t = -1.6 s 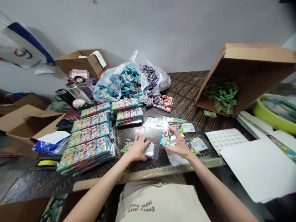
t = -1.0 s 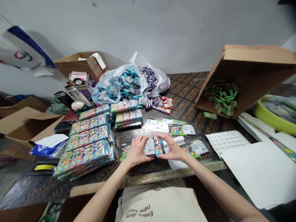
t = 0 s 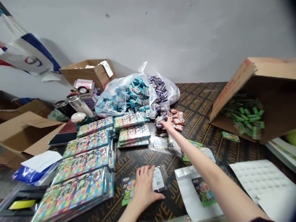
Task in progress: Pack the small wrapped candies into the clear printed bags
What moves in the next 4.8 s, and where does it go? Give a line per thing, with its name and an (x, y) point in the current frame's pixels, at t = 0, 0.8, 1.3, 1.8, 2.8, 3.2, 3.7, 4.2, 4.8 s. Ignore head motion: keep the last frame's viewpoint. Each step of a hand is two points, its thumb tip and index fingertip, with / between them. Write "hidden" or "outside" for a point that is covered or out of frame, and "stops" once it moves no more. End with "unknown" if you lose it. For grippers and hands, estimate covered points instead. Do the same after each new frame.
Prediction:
clear printed bag: (144, 184) (150, 219) (150, 219) (150, 196) (147, 188) (145, 197) (148, 194) (152, 189) (147, 185)
purple wrapped candy: (162, 121) (164, 160) (166, 202) (173, 185) hidden hidden hidden hidden hidden
red wrapped candy: hidden hidden hidden hidden (177, 128) (167, 177) (180, 174) (174, 185) hidden
left hand: (165, 201)/(156, 167) (163, 176)/(156, 152) (166, 183)/(158, 161) (156, 201)/(154, 168) (157, 198)/(155, 170) (167, 172)/(167, 178) (163, 202)/(156, 169) (155, 202)/(154, 169) (154, 189)/(153, 169)
right hand: (160, 122)/(164, 116) (174, 178)/(170, 161) outside/(164, 184) (175, 199)/(173, 169) (177, 132)/(179, 124) (172, 200)/(177, 168) (180, 188)/(180, 165) (175, 207)/(171, 167) (222, 135)/(241, 132)

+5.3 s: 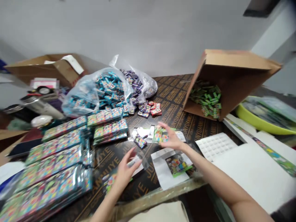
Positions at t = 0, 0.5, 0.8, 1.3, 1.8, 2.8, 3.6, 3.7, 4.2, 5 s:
clear printed bag: (123, 175) (121, 181) (123, 177) (128, 175) (135, 184) (135, 188) (138, 187) (138, 186) (139, 183) (138, 186)
green wrapped candy: (161, 134) (140, 157) (147, 155) (138, 148) hidden hidden hidden hidden hidden hidden
left hand: (140, 161)/(136, 149) (137, 165)/(136, 158) (132, 184)/(129, 157) (131, 165)/(125, 153) (123, 167)/(132, 164) (133, 164)/(133, 161) (136, 170)/(141, 168) (137, 169)/(141, 168) (133, 166)/(144, 160) (135, 165)/(143, 160)
right hand: (161, 140)/(159, 123) (146, 167)/(143, 144) (148, 167)/(147, 145) (142, 154)/(149, 135) (138, 153)/(138, 152) (143, 159)/(141, 154) (154, 155)/(148, 152) (160, 148)/(157, 143) (164, 152)/(163, 152) (158, 155)/(158, 158)

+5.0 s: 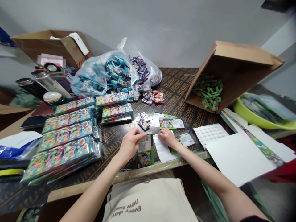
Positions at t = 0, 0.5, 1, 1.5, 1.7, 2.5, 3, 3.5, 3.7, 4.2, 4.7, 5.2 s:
clear printed bag: (146, 150) (146, 150) (145, 151) (135, 147) (134, 146) (137, 150) (138, 153) (138, 153) (139, 151) (117, 110) stops
clear printed bag: (171, 124) (171, 124) (171, 124) (171, 124) (171, 124) (171, 124) (171, 124) (171, 124) (171, 124) (173, 126) (143, 125) (128, 154)
left hand: (142, 137)/(149, 134) (141, 137)/(143, 136) (144, 137)/(141, 138) (131, 147)/(137, 133) (134, 161)/(144, 146) (136, 138)/(137, 132) (136, 140)/(136, 140) (139, 140)/(135, 137) (138, 146)/(138, 141) (127, 112)/(130, 106) (135, 117)/(150, 116) (134, 148)/(141, 135)
right hand: (159, 136)/(159, 138) (149, 127)/(151, 128) (141, 135)/(143, 132) (165, 132)/(164, 132) (165, 134)/(163, 132) (166, 128)/(166, 125) (137, 131)/(141, 133) (135, 138)/(138, 133) (144, 127)/(145, 123) (170, 122)/(173, 118) (149, 121)/(153, 120) (135, 143)/(140, 137)

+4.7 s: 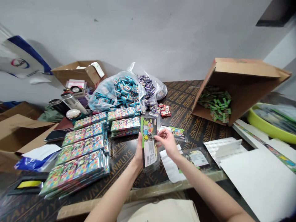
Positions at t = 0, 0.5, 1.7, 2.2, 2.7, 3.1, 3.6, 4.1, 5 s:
clear printed bag: (150, 141) (137, 170) (137, 147) (145, 158) (148, 165) (148, 169) (149, 169) (133, 150) (140, 162)
left hand: (143, 132)/(157, 131) (142, 164)/(148, 149) unknown
right hand: (156, 136)/(160, 134) (143, 158)/(148, 152) (144, 168)/(144, 158) (151, 144)/(146, 142) (154, 148)/(152, 146) (152, 151)/(151, 149) (156, 159)/(153, 157) (135, 107)/(132, 105) (142, 106)/(142, 106)

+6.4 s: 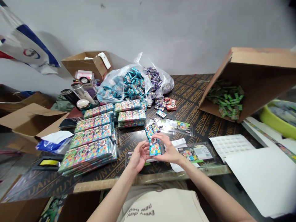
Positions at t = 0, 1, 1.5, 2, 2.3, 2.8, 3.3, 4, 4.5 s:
clear printed bag: (142, 157) (146, 152) (144, 152) (146, 154) (146, 155) (147, 152) (142, 152) (136, 153) (136, 153)
purple wrapped candy: (155, 129) (155, 129) (155, 129) (155, 129) (155, 129) (155, 129) (155, 129) (158, 142) (154, 146)
blue wrapped candy: (154, 146) (163, 149) (164, 151) (164, 151) (164, 151) (161, 148) hidden hidden hidden
left hand: (150, 144)/(152, 144) (149, 161)/(148, 139) (147, 164)/(146, 139) (149, 163)/(148, 140) (148, 166)/(148, 142) (149, 163)/(143, 139) (146, 161)/(148, 141) (155, 140)/(155, 138) (151, 144)/(152, 142)
right hand: (155, 159)/(153, 138) (165, 161)/(163, 139) (168, 160)/(163, 137) (168, 161)/(161, 137) (168, 163)/(162, 141) (164, 164)/(162, 138) (159, 131)/(154, 117) (154, 149)/(151, 131) (158, 155)/(154, 132)

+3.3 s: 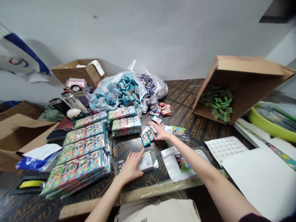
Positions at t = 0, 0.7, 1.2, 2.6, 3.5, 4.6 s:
clear printed bag: (138, 163) (131, 165) (131, 165) (142, 154) (141, 158) (139, 164)
purple wrapped candy: (151, 134) (153, 152) (150, 156) (154, 148) hidden hidden
red wrapped candy: hidden hidden hidden hidden (163, 112) (161, 154)
left hand: (142, 172)/(144, 150) (151, 150)/(151, 146) (147, 154)/(148, 151) (149, 163)/(142, 140) (146, 164)/(148, 151) (147, 173)/(146, 148)
right hand: (155, 138)/(150, 124) (150, 160)/(146, 140) (155, 166)/(150, 141) (158, 161)/(158, 140) (162, 114)/(162, 110) (162, 166)/(158, 145)

